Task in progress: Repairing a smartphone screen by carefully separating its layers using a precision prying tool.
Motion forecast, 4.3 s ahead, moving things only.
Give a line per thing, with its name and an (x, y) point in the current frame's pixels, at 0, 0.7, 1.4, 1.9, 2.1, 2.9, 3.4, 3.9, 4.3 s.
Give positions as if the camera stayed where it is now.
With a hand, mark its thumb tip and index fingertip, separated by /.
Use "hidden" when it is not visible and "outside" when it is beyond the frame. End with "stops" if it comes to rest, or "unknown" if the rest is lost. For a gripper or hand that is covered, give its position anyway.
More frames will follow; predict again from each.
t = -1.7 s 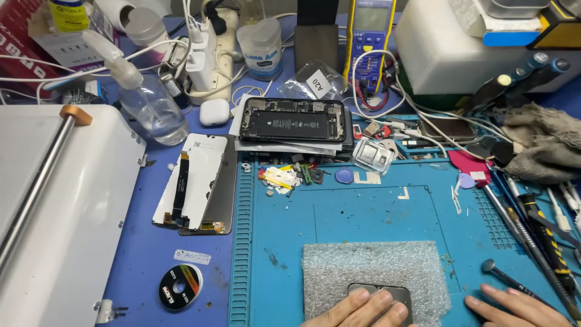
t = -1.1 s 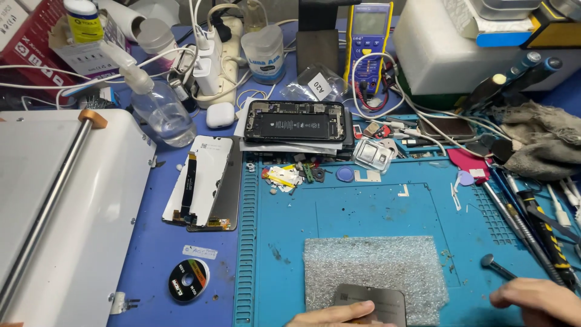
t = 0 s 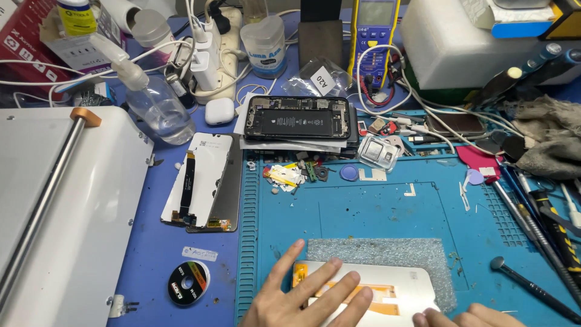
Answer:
smartphone screen panel with orange flex cable: (365, 296) (359, 298) (362, 292) (363, 289) (364, 290) (361, 293) (359, 293) (356, 294) (345, 292)
black precision tweezers: hidden hidden (488, 250) (479, 262) (478, 264) (465, 267) (486, 257) (484, 263) (464, 276)
left hand: (368, 315)/(367, 292) (388, 324)/(381, 277) (378, 289)/(376, 271) (380, 283)/(379, 266) (375, 279)/(378, 267) (377, 289)/(378, 272) (380, 287)/(378, 270) (380, 292)/(379, 276) (371, 298)/(370, 268)
right hand: outside/(438, 320) outside/(449, 300) (443, 262)/(453, 243) (447, 274)/(445, 261) (440, 267)/(442, 262) (419, 276)/(423, 264) (431, 258)/(440, 259) (432, 257)/(437, 264) (422, 276)/(426, 270)

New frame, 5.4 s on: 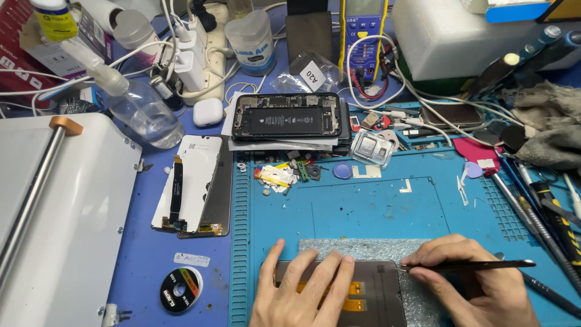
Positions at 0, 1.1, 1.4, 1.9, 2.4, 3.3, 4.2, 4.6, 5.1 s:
black precision tweezers: (468, 265) (468, 273) (467, 280) (466, 280) (465, 276) (463, 277) (469, 282) stops
left hand: (351, 279)/(349, 259) (395, 326)/(375, 263) outside/(385, 267) (409, 325)/(386, 266) outside/(387, 267) (407, 324)/(384, 264) outside/(385, 264) (405, 317)/(381, 263) (410, 324)/(385, 264)
right hand: (417, 270)/(421, 263) (430, 274)/(450, 269) (431, 279)/(450, 274) (426, 280)/(445, 275) (423, 276)/(439, 275) (419, 271)/(441, 278) (426, 275)/(428, 283) stops

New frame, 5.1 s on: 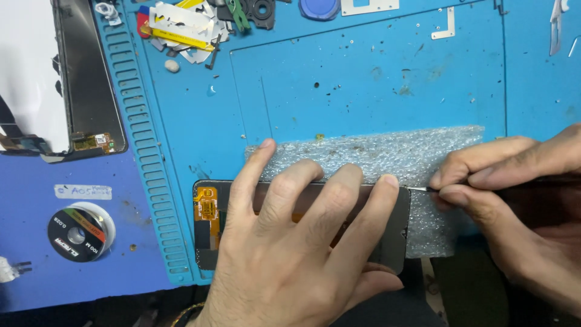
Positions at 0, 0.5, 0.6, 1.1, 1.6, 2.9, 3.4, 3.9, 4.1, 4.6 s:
black precision tweezers: (517, 185) (516, 223) (514, 226) (498, 211) (506, 212) (507, 213) (507, 218) (506, 206) (510, 215) (510, 209)
left hand: (420, 268)/(388, 180) (421, 267)/(391, 179) (415, 270)/(388, 179) (398, 272)/(375, 180) (412, 271)/(379, 182) (407, 276)/(380, 180) (413, 272)/(379, 179) (416, 272)/(381, 179) (413, 275)/(381, 180) (410, 274)/(382, 179)
right hand: (447, 174)/(445, 185) (455, 199)/(467, 227) (449, 197)/(453, 231) (453, 205)/(467, 212) (438, 191)/(451, 228) (455, 187)/(462, 210) (458, 194)/(460, 219) (453, 190)/(472, 212) (454, 193)/(453, 222) (452, 187)/(450, 210)

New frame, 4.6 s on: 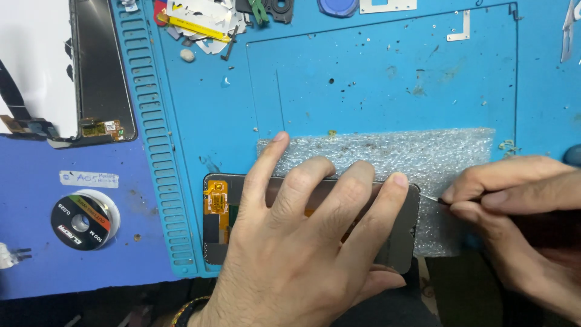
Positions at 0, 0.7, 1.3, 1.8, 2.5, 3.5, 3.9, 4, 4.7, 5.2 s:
smartphone screen panel with orange flex cable: (310, 225) (310, 225) (312, 224) (311, 227) (315, 247) (364, 317) (352, 325) outside outside (384, 314)
black precision tweezers: (517, 211) (518, 205) (519, 212) (527, 218) outside (538, 173) (575, 161) (549, 176) (506, 205) outside
left hand: (418, 271)/(397, 176) (408, 282)/(399, 178) (411, 280)/(400, 177) (412, 284)/(402, 180) (389, 251)/(370, 190) (441, 310)/(486, 249) outside/(449, 221) outside/(458, 223) outside/(478, 242) outside/(449, 225)
right hand: (460, 188)/(457, 210) (457, 187)/(453, 200) (456, 193)/(453, 210) (460, 204)/(483, 207) (559, 197)/(531, 186) (483, 171)/(471, 192) (520, 155)/(496, 152) (490, 186)/(470, 167) (457, 219)/(474, 226) (535, 229)/(502, 253)

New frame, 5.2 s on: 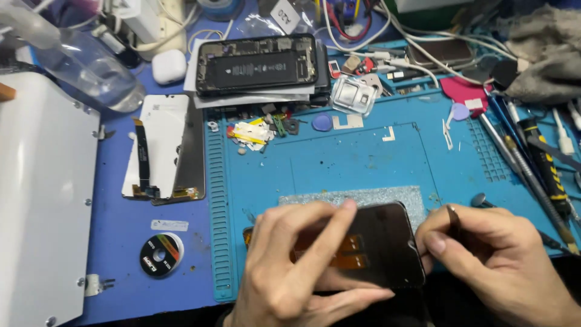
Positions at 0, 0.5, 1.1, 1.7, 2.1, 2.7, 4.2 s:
smartphone screen panel with orange flex cable: (336, 252) (342, 253) (342, 261) (339, 245) (328, 241) (314, 207) (301, 203)
black precision tweezers: (453, 227) (460, 210) (456, 220) (450, 216) (509, 236) (495, 169) (459, 214)
left hand: (391, 286)/(351, 204) (395, 297)/(345, 197) (400, 283)/(361, 214) (391, 263)/(353, 202) (380, 248)/(332, 172) (369, 230)/(322, 130) (370, 215)/(322, 147)
right hand: (429, 232)/(424, 255) (422, 226)/(418, 235) (416, 220)/(418, 228) (416, 216)/(411, 223) (545, 229)/(480, 230) (409, 178)/(443, 162) (389, 179)/(390, 181)

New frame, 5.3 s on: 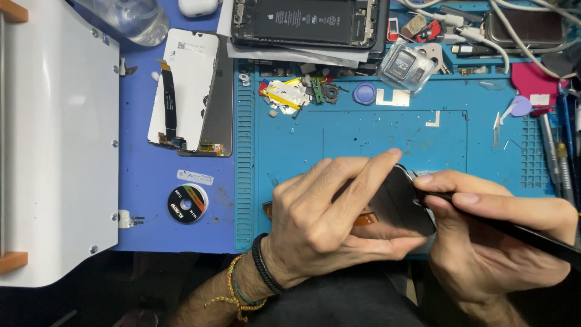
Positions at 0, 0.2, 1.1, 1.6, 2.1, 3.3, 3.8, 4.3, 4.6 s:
smartphone screen panel with orange flex cable: (354, 213) (358, 214) (356, 213) (367, 230) (377, 250) (365, 246) (357, 218) (332, 169) (329, 181)
black precision tweezers: (504, 227) (510, 225) (513, 234) (525, 229) outside (476, 220) (507, 230) (509, 242) (526, 211)
left hand: (430, 230)/(393, 155) (432, 230)/(399, 155) (440, 234)/(402, 158) (449, 262)/(414, 173) (474, 303)/(438, 178) (412, 310)/(423, 225) (377, 197)/(391, 188) (379, 238)/(357, 149) (393, 190)/(381, 170)
right hand: (431, 185)/(462, 204) (436, 189)/(468, 205) (449, 190)/(445, 192) (468, 188)/(481, 215) (556, 261)/(537, 257) (434, 223)/(428, 228) (460, 241)/(452, 218) (429, 231)/(444, 237) (501, 232)/(481, 197)

